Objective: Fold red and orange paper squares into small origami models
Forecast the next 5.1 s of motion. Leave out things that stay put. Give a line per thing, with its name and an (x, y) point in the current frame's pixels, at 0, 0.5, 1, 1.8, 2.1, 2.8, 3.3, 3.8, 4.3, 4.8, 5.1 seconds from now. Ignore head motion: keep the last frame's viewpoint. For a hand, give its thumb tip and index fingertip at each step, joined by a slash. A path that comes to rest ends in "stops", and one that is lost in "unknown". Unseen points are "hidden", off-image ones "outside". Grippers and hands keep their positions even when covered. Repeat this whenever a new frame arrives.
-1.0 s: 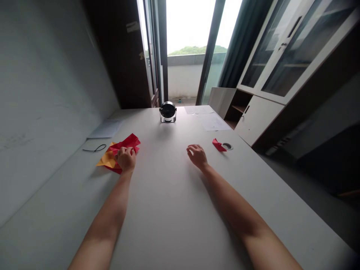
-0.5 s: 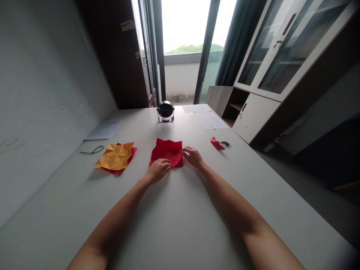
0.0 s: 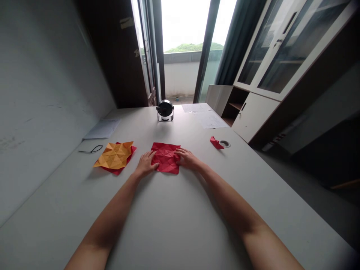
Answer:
left hand: (158, 163)/(157, 152) (156, 160)/(154, 153) (153, 157)/(154, 151) (154, 155)/(153, 151) (167, 166)/(169, 161) (158, 160)/(157, 147) (161, 163)/(162, 155) (160, 164)/(164, 152) (157, 156)/(160, 157) (151, 157)/(157, 154) (156, 158)/(159, 155)
right hand: (177, 163)/(174, 153) (175, 162)/(174, 152) (178, 157)/(176, 157) (179, 154)/(178, 150) (176, 156)/(173, 150) (175, 158)/(172, 153) (175, 159)/(173, 151) (175, 159)/(173, 149) (175, 153)/(175, 152) (168, 164)/(164, 164) (168, 165)/(164, 163)

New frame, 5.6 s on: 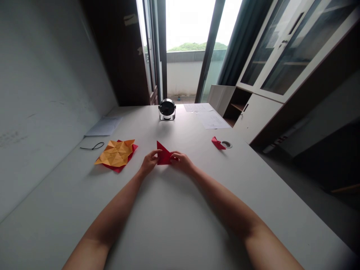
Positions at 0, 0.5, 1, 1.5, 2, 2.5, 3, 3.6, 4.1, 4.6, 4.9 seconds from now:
red origami paper square: (163, 155) (166, 156) (166, 155) (163, 152) (162, 150) (157, 147) (168, 167) (163, 160) (168, 162) (158, 152) (156, 151)
left hand: (160, 158)/(162, 151) (162, 158)/(163, 149) (167, 159)/(159, 145) (164, 157)/(164, 151) (160, 153)/(160, 150) (156, 151)/(155, 149) (166, 161)/(167, 161) (161, 155)/(161, 157) (165, 156)/(165, 156) (154, 150)/(154, 151) (152, 150)/(151, 151)
right hand: (172, 161)/(169, 160) (174, 156)/(175, 156) (174, 155)/(174, 156) (174, 156)/(174, 158) (173, 155)/(175, 159) (176, 152)/(176, 157) (177, 151)/(175, 147) (173, 156)/(176, 161) (178, 149)/(178, 154) (170, 158)/(171, 160) (169, 162)/(170, 161)

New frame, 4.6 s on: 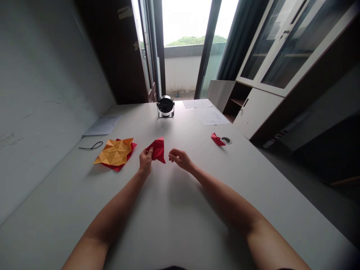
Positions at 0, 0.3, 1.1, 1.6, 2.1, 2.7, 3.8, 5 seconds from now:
red origami paper square: (157, 150) (156, 149) (155, 148) (157, 149) (157, 150) (159, 150) (161, 147) (168, 158)
left hand: (153, 148)/(153, 149) (151, 148)/(151, 149) (151, 148)/(150, 149) (153, 149)/(151, 149) (155, 149)/(152, 150) (157, 151)/(154, 151) (158, 151)/(158, 149) (163, 155)/(164, 153)
right hand: (170, 155)/(171, 158) (168, 159)/(169, 159) (167, 161)/(167, 159) (168, 160)/(168, 158) (168, 158)/(168, 157) (171, 159)/(171, 158) (168, 158)/(168, 149) (170, 156)/(170, 154)

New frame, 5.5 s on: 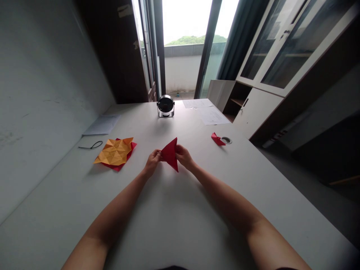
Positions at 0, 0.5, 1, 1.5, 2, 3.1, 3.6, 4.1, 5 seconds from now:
red origami paper square: (170, 154) (171, 154) (169, 162) (164, 160) (167, 155) (168, 162) (166, 163) (168, 162) (169, 150)
right hand: (171, 153)/(172, 150) (172, 154)/(170, 150) (173, 156)/(170, 154) (171, 160)/(166, 159) (173, 154)/(170, 153) (171, 153)/(172, 157) (171, 155)/(174, 159) (174, 149)/(177, 156) (175, 149)/(171, 150)

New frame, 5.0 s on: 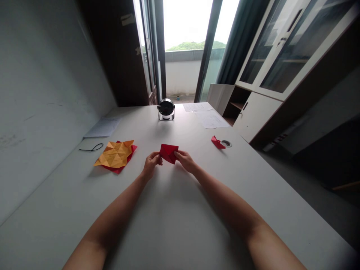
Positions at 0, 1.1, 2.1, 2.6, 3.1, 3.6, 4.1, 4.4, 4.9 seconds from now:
red origami paper square: (169, 153) (167, 160) (169, 161) (171, 164) (167, 158) (167, 159) (168, 159) (170, 159) (169, 163)
left hand: (160, 154)/(161, 155) (166, 158)/(166, 159) (166, 159)/(168, 158) (169, 162)/(170, 163) (163, 156)/(165, 159) stops
right hand: (175, 152)/(171, 153) (172, 156)/(173, 159) (170, 157)/(171, 159) (175, 151)/(179, 161) (170, 158)/(171, 162) (171, 157)/(171, 162) (172, 158)/(171, 157) (172, 157)/(172, 158) (173, 157)/(169, 158)

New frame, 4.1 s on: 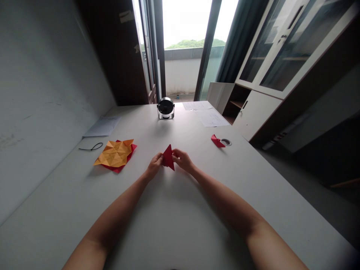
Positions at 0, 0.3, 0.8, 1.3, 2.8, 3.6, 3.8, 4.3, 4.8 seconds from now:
left hand: (164, 156)/(166, 158) (164, 155)/(166, 159) (164, 156)/(164, 158) (163, 155)/(163, 157) (164, 160)/(165, 156) (162, 155)/(162, 156) (163, 156)/(163, 152) (164, 158)/(165, 157) (165, 157)/(166, 158)

